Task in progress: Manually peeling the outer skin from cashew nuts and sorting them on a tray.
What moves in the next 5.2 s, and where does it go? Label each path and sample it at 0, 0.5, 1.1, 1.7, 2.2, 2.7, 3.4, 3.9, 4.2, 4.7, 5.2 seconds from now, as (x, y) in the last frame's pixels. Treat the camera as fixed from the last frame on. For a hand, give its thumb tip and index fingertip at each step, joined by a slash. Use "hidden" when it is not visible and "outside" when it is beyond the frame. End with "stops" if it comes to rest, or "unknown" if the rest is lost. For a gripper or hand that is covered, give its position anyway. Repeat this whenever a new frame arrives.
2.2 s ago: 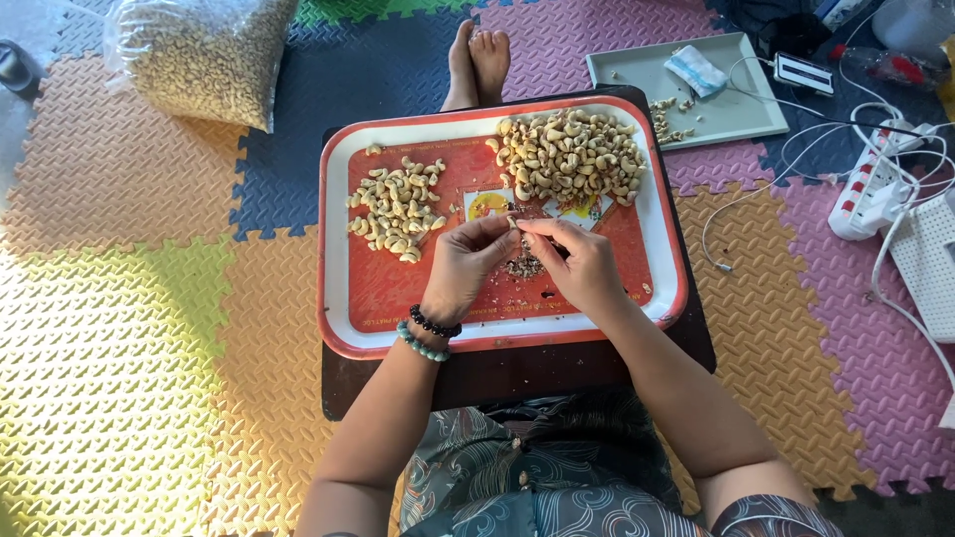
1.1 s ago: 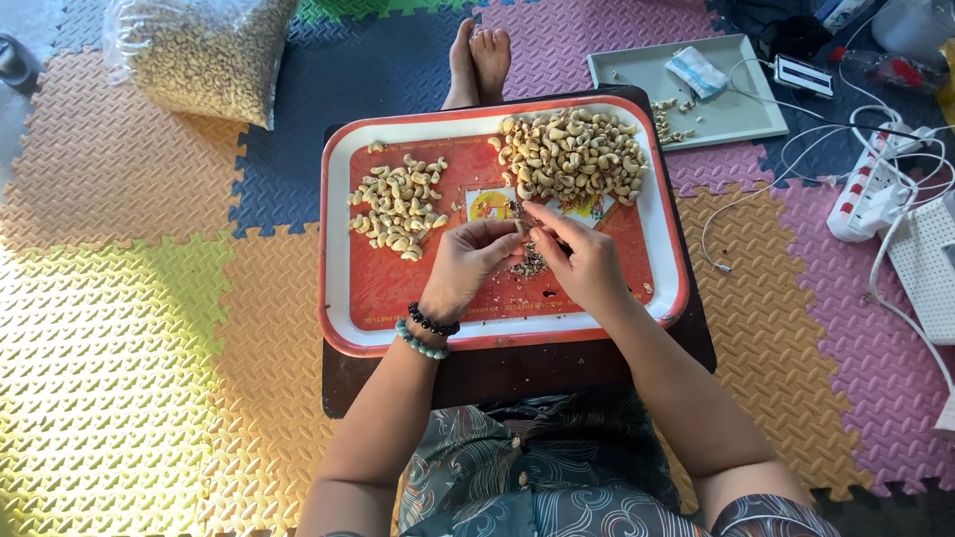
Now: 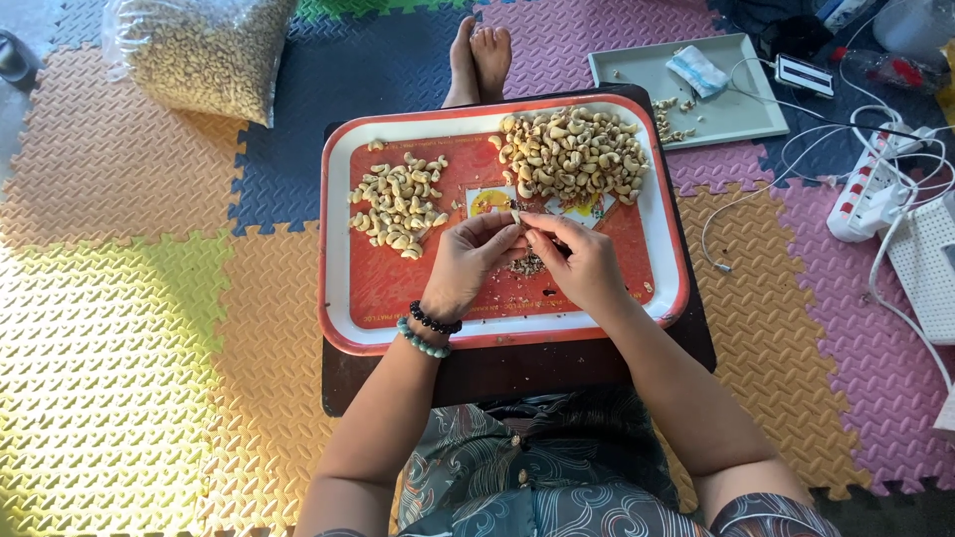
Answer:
small black-handled peeling knife: (560, 246) (561, 245) (563, 244) (568, 241) (562, 245) (562, 244) (603, 210) (590, 223) (565, 232) (564, 246) (565, 248)
cashew nut: hidden hidden hidden hidden hidden hidden hidden (552, 217) (527, 232) (514, 218) (520, 219)
left hand: (516, 228)/(516, 216) (516, 230)/(515, 218) (519, 232)/(518, 221) (520, 231)/(519, 219) (513, 224)/(512, 216) (517, 227)/(513, 217) (463, 217)/(451, 195) (523, 244)/(530, 219) (521, 236)/(524, 223) (508, 227)/(510, 210) (516, 232)/(514, 212)
right hand: (528, 230)/(522, 211) (529, 229)/(524, 211) (534, 227)/(526, 211) (539, 221)/(532, 207) (531, 228)/(524, 209) (532, 227)/(524, 213) (594, 215)/(591, 157) (559, 231)/(564, 169) (541, 236)/(526, 185) (534, 236)/(527, 203) (534, 236)/(524, 204)

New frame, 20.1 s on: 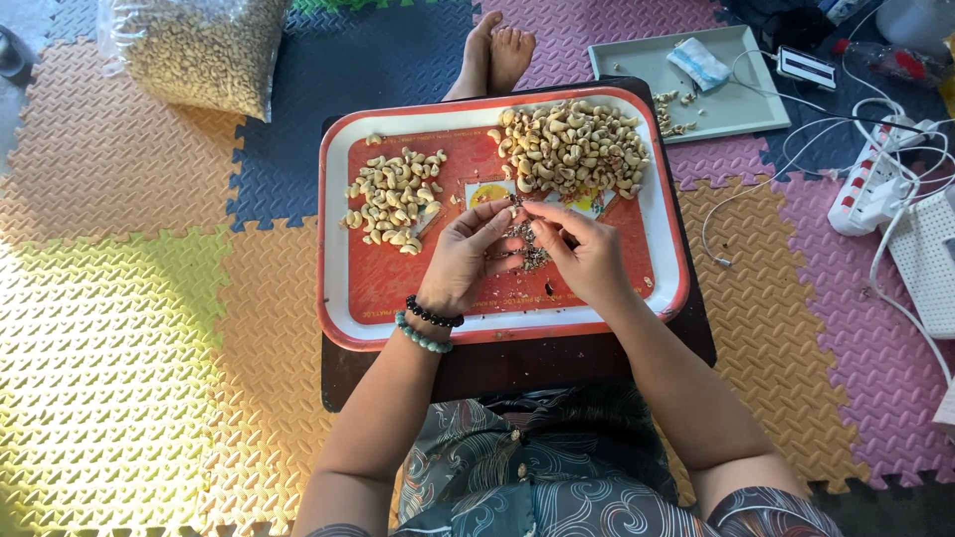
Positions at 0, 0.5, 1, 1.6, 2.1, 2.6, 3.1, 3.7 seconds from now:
small black-handled peeling knife: (566, 237) (565, 241) (668, 198) (578, 225) stops
left hand: (506, 212)/(509, 202) (514, 219)/(510, 212) (472, 202)/(470, 184) (535, 238)/(536, 210) (529, 238)/(532, 224) (517, 229)/(520, 213) (527, 237)/(525, 228) (527, 240)/(526, 219)
right hand: (536, 219)/(528, 200) (534, 221)/(522, 206) (650, 191)/(660, 133) (541, 232)/(556, 170) (533, 227)/(546, 183) (538, 229)/(554, 171) (531, 233)/(547, 179) (539, 234)/(556, 173)

